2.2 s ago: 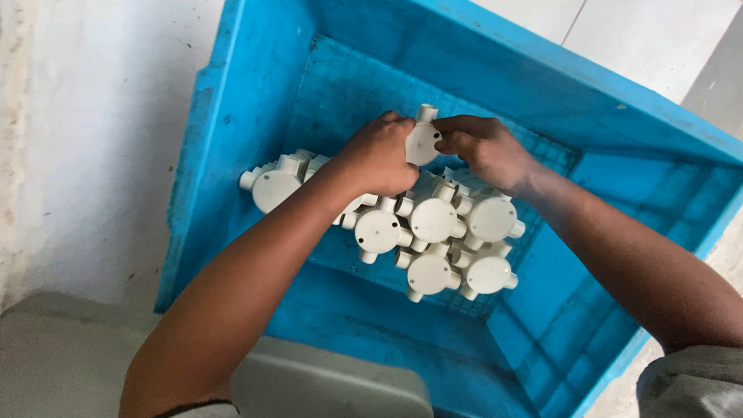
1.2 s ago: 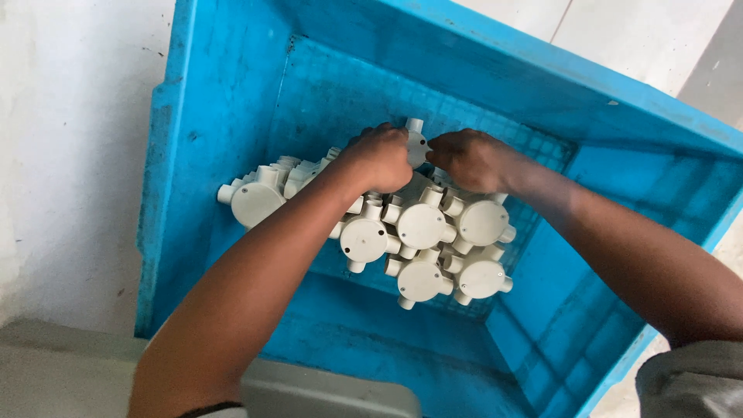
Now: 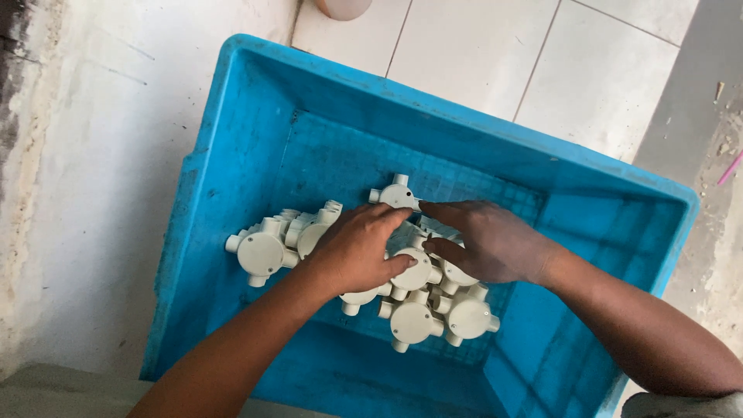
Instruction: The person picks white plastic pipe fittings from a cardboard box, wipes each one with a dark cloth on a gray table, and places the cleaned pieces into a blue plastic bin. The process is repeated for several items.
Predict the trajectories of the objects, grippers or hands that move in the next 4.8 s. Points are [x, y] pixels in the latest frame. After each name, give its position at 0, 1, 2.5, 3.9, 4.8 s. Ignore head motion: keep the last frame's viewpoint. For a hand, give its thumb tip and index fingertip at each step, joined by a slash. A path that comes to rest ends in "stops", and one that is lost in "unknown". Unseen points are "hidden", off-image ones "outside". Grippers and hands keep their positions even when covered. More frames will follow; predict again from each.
left hand: [408, 257]/[411, 212] outside outside outside unknown
right hand: [430, 241]/[419, 214] outside outside outside outside

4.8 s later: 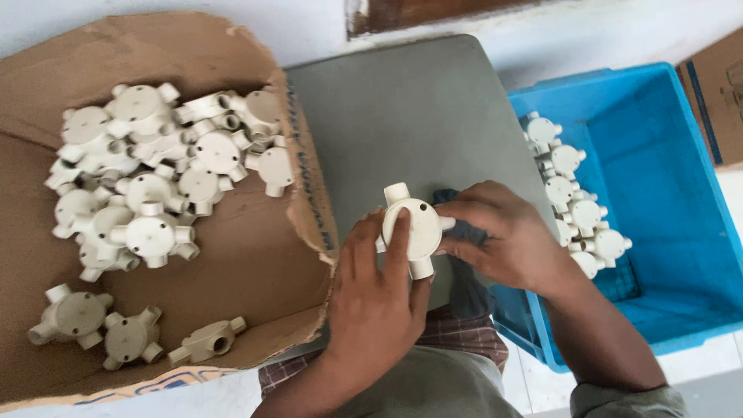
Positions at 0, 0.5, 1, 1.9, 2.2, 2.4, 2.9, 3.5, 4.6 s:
white four-way pipe fitting: [411, 230] [423, 220] [422, 216] stops
dark blue cloth: [464, 261] [464, 261] [467, 236] [442, 229] [426, 229] [419, 227] [429, 223] [430, 220] [453, 233]
left hand: [420, 265]/[404, 214] [433, 255]/[406, 204] [426, 246]/[407, 200] [420, 246]/[400, 200] [422, 241]/[398, 198] [424, 243]/[399, 200] [427, 238]/[399, 201] [423, 242]/[399, 201] [424, 245]/[409, 200]
right hand: [436, 249]/[437, 211] [448, 250]/[450, 195] [455, 221]/[461, 184] [422, 225]/[422, 201] [408, 226]/[408, 205] [402, 233]/[400, 213] [410, 221]/[410, 198] [410, 217]/[412, 195] [440, 224]/[445, 199]

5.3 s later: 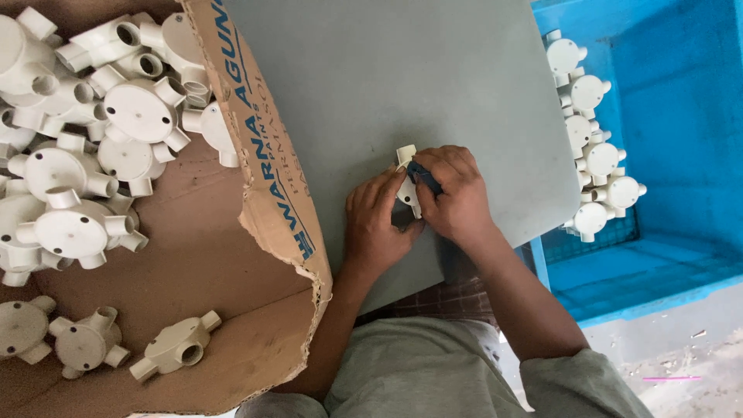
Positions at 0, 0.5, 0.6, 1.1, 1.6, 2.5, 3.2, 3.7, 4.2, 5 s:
dark blue cloth: [432, 188] [462, 219] [465, 202] [476, 200] [442, 196] [447, 201] [432, 174] [453, 218] [429, 200] [438, 206]
left hand: [421, 221]/[403, 168] [421, 218]/[404, 166] [419, 216]/[403, 166] [423, 213]/[398, 163] [410, 212]/[408, 180] [406, 212]/[400, 172] [405, 207]/[401, 178] [408, 210]/[399, 175] [412, 225]/[409, 166] [415, 227]/[413, 174]
right hand: [417, 175]/[413, 157] [452, 213]/[459, 188] [453, 191]/[459, 168] [467, 196]/[473, 175] [430, 223]/[431, 207] [435, 203]/[425, 186] [412, 192]/[399, 169] [447, 227]/[436, 202] [422, 220]/[421, 189] [436, 220]/[425, 200]

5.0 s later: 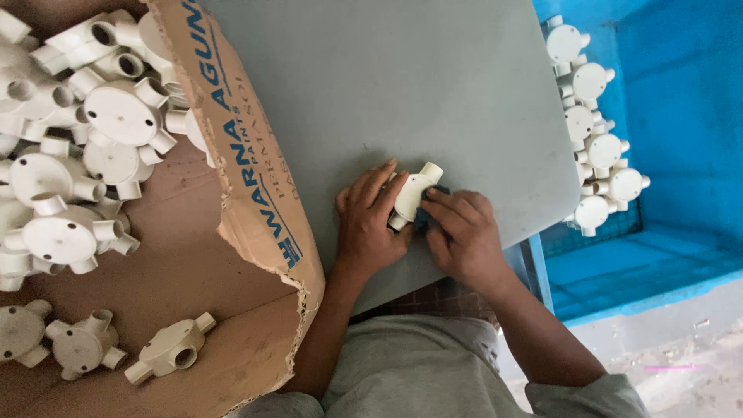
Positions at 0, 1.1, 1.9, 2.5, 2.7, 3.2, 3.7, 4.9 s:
white four-way pipe fitting: [412, 195] [415, 188] [409, 189] [416, 187] [413, 191] [411, 191] [402, 190] [398, 191]
dark blue cloth: [432, 207] [436, 199] [427, 219] [423, 200] [437, 200] [438, 205] [434, 196] [451, 199]
left hand: [409, 227]/[407, 174] [411, 228]/[400, 168] [425, 227]/[398, 165] [408, 217]/[395, 173] [410, 218]/[398, 174] [418, 222]/[411, 177] [415, 216]/[391, 173] [412, 232]/[411, 183]
right hand: [430, 222]/[419, 201] [426, 226]/[419, 205] [422, 224]/[424, 195] [412, 233]/[407, 213] [433, 205]/[431, 184] [432, 215]/[436, 197] [432, 207]/[437, 183] [450, 199]/[443, 183]

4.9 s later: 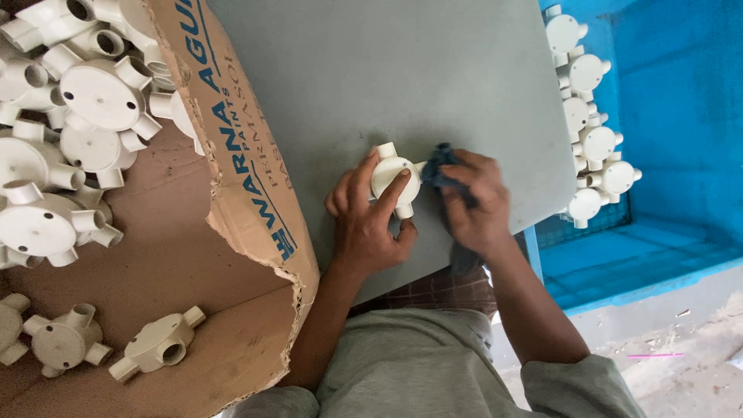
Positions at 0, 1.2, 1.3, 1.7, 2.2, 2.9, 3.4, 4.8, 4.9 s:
white four-way pipe fitting: [395, 181] [398, 190] [397, 189] [391, 186] [378, 182] [384, 182] [383, 182] [395, 195] [395, 196]
dark blue cloth: [449, 189] [457, 197] [450, 191] [446, 203] [417, 187] [434, 185] [433, 188] [413, 188] [420, 181]
left hand: [409, 224]/[408, 173] [401, 216]/[416, 188] [410, 223]/[414, 190] [410, 220]/[406, 184] [392, 207]/[380, 176] [411, 223]/[402, 187] [411, 215]/[397, 176] [409, 222]/[388, 173] [409, 219]/[388, 171]
right hand: [448, 190]/[442, 173] [448, 172]/[465, 151] [433, 179]/[455, 151] [438, 206]/[434, 182] [404, 196]/[405, 163] [416, 181]/[416, 155] [426, 193]/[419, 185] [394, 220]/[384, 201] [400, 194]/[391, 175]

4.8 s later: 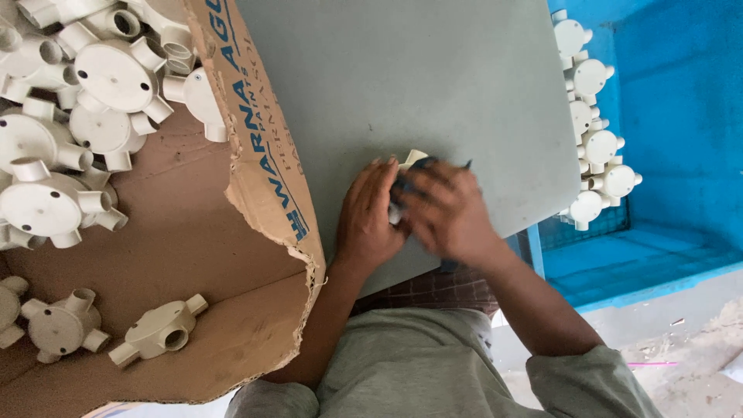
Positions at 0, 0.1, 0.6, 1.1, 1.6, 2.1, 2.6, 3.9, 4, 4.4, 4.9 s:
white four-way pipe fitting: [404, 186] [405, 187] [401, 184] [412, 179] [412, 160] [407, 167] [427, 174] outside outside [701, 112] [641, 116]
dark blue cloth: [420, 182] [427, 176] [417, 176] [457, 189] [436, 166] [437, 178] [462, 226] [462, 226] [462, 226] [462, 226] hidden
left hand: [417, 214]/[398, 163] [416, 211]/[398, 161] [413, 209]/[389, 165] [414, 210]/[395, 167] [399, 196]/[391, 159] [409, 208]/[383, 160] [444, 221]/[399, 163] [722, 179]/outside [727, 157]/outside [708, 103]/[692, 83] [647, 112]/[626, 109]
right hand: [403, 209]/[395, 190] [411, 184]/[402, 165] [393, 200]/[393, 185] [477, 182]/[470, 154] [425, 171]/[423, 151] [424, 208]/[411, 196] [452, 209]/[477, 148] [741, 220]/outside [730, 211]/outside [700, 154]/[697, 134] [651, 135]/[633, 131]

